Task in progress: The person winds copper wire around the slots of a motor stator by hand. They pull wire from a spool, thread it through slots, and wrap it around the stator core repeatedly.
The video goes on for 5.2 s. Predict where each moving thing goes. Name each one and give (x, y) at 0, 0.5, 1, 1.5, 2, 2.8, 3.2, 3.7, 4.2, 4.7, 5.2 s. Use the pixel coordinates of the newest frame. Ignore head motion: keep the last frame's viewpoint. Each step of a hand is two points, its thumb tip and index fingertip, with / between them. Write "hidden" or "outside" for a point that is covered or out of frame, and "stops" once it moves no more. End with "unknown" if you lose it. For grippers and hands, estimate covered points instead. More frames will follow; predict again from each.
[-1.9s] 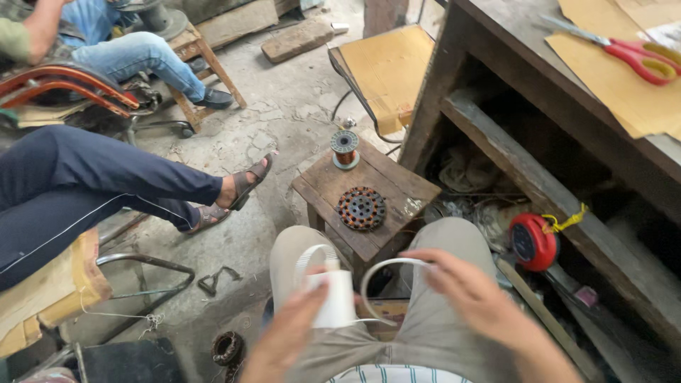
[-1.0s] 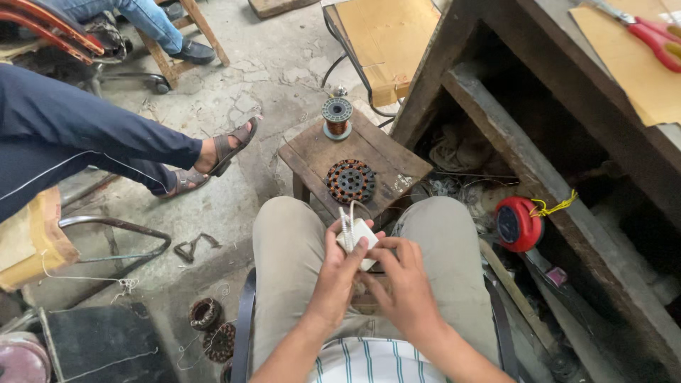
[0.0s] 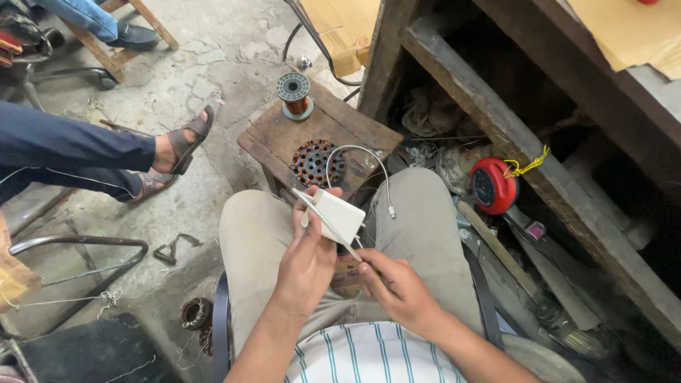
white charger with cable: (337, 217) (343, 231) (350, 242) (357, 250) (342, 246) (385, 268) (350, 228) (376, 239) (394, 290) (361, 281) (352, 250)
left hand: (312, 215)/(318, 189) (350, 253)/(326, 217) (341, 238)/(329, 218) (352, 262)/(341, 220) (351, 256)/(335, 225) (382, 266)/(373, 238) (352, 234)/(330, 213) (366, 247)/(359, 220) (377, 284)/(383, 252) (352, 285)/(350, 253) (344, 254)/(330, 239)
right hand: (364, 267)/(351, 262) (371, 260)/(367, 252) (391, 252)/(386, 252) (382, 265)/(379, 253) (397, 292)/(390, 293) (384, 241)/(380, 235) (369, 313)/(372, 304) (365, 267)/(362, 268) (406, 243)/(401, 235) (395, 269)/(398, 266) (364, 275)/(349, 237)

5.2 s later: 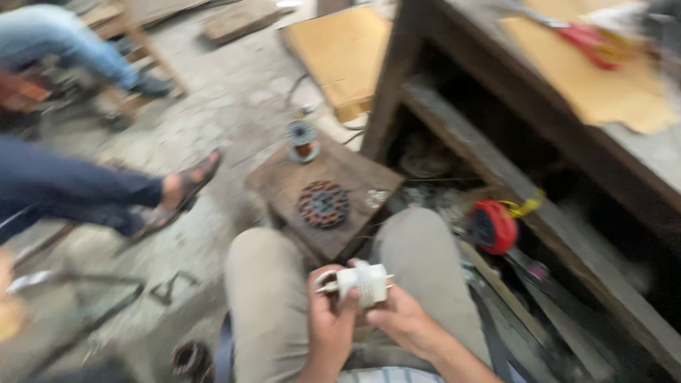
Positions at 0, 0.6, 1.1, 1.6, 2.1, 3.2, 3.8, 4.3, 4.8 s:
white charger with cable: (362, 285) (333, 6) (364, 283) hidden hidden hidden hidden hidden hidden
round motor stator with copper coils: (322, 204) (322, 204) (322, 204) (322, 204) (322, 204) (328, 187) (334, 188) (331, 196) (326, 197)
left hand: (353, 288)/(340, 273) (358, 296)/(350, 274) (356, 292)/(362, 280) outside (198, 230)/(199, 212) (324, 211)/(324, 196) (336, 230)/(334, 205) (337, 235)/(330, 212) (291, 187)/(273, 183)
right hand: (373, 311)/(358, 271) (376, 2)/(329, 2) (348, 265)/(354, 267) outside (331, 255)/(321, 247) (355, 228)/(360, 217) (345, 247)/(357, 234) (344, 233)/(349, 233) (347, 232)/(345, 230)

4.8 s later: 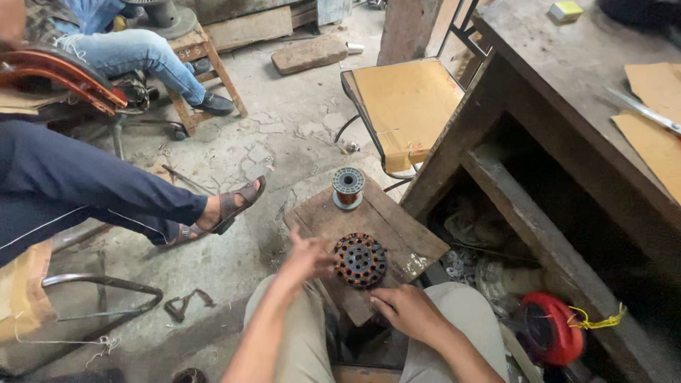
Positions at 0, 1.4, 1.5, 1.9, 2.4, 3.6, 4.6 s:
round motor stator with copper coils: (359, 260) (359, 260) (359, 260) (359, 260) (359, 260) (360, 259) (349, 233)
thin copper wire strand: hidden (321, 251) (325, 256) (326, 256) hidden hidden (362, 272)
left hand: (320, 241)/(301, 231) (288, 227)/(266, 217) (311, 240)/(301, 224) (323, 259)/(319, 245) (327, 258)/(321, 242) (351, 261)/(345, 246) (349, 254)/(351, 243)
right hand: (373, 304)/(371, 300) (371, 304)/(368, 300) (371, 303)/(368, 299) (386, 299)/(384, 288) (390, 294)/(383, 288) (375, 286)/(377, 289) (365, 281)/(361, 280)

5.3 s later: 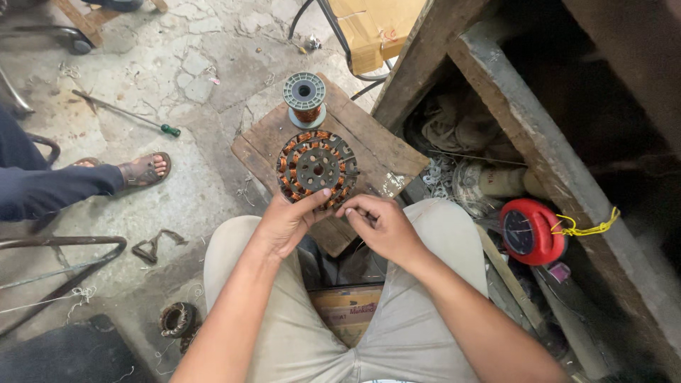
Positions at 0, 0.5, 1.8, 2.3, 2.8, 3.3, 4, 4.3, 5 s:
left hand: (325, 194)/(323, 173) (326, 195)/(321, 171) (326, 195)/(313, 165) (335, 207)/(326, 170) (332, 200)/(322, 171) (333, 200)/(329, 176) (336, 196)/(339, 189) (338, 198)/(340, 190) (336, 201)/(331, 181)
right hand: (349, 214)/(343, 215) (349, 210)/(343, 213) (350, 210)/(343, 208) (354, 204)/(350, 203) (353, 202)/(352, 203) (349, 205)/(355, 211) (340, 221)/(341, 223) (346, 214)/(340, 223) (359, 201)/(351, 213)

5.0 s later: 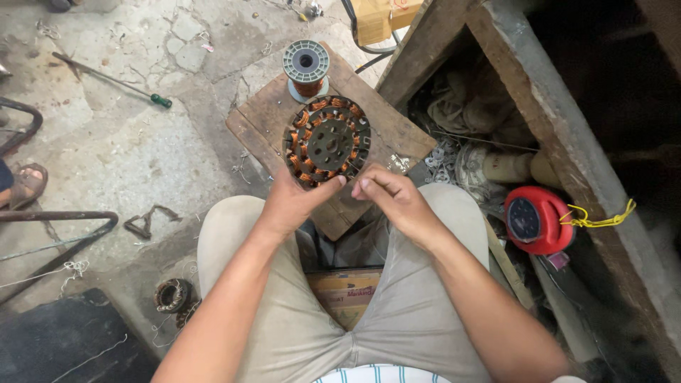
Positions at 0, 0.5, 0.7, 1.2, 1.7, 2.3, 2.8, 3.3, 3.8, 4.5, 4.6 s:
round motor stator with copper coils: (327, 143) (252, 116) (253, 110) (298, 125) (309, 133) (325, 139) (336, 142) (330, 138) (331, 142) (322, 137) (320, 137)
thin copper wire strand: (356, 181) (360, 161) (364, 155) (345, 159) (347, 179) (357, 181) (358, 182) (338, 186) (346, 188) (343, 188) (340, 188)
left hand: (341, 181)/(335, 160) (284, 145)/(270, 122) (284, 146)/(272, 123) (317, 163)/(309, 140) (325, 170)/(318, 140) (327, 168)/(335, 152) (330, 169)/(345, 158) (325, 165)/(335, 161) (331, 171)/(336, 159) (324, 168)/(325, 147) (327, 172)/(325, 149)
right hand: (365, 182)/(355, 194) (426, 174)/(437, 190) (490, 154)/(493, 180) (375, 207)/(368, 183) (354, 187)/(356, 184) (353, 185)/(358, 189) (351, 189)/(346, 196) (336, 193)/(339, 211) (353, 188)/(343, 203) (350, 192)/(359, 204) (348, 194)/(357, 206)

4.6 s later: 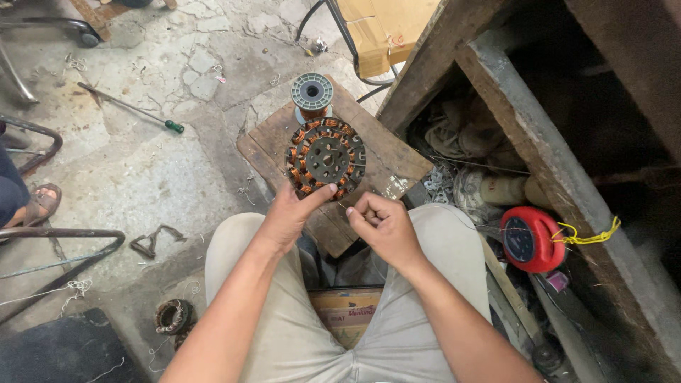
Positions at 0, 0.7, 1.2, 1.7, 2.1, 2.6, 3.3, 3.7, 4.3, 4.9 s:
thin copper wire strand: (344, 205) (352, 193) (353, 197) (346, 203) (344, 204) (341, 204) (357, 189) (350, 189) (349, 200) (350, 200)
left hand: (332, 189)/(330, 169) (338, 198)/(331, 172) (340, 196)/(341, 182) (330, 182)/(346, 180) (330, 184)/(343, 176) (333, 187)/(340, 181) (341, 200)/(335, 174) (332, 190)/(321, 163) (333, 192)/(326, 166) (342, 193)/(335, 170)
right hand: (351, 211)/(360, 222) (357, 194)/(358, 200) (352, 201)/(346, 209) (343, 208)/(344, 219) (344, 210)/(348, 217) (339, 212)/(335, 221) (364, 191)/(353, 201) (356, 198)/(350, 208) (357, 203)/(350, 217) (351, 206)/(342, 216)

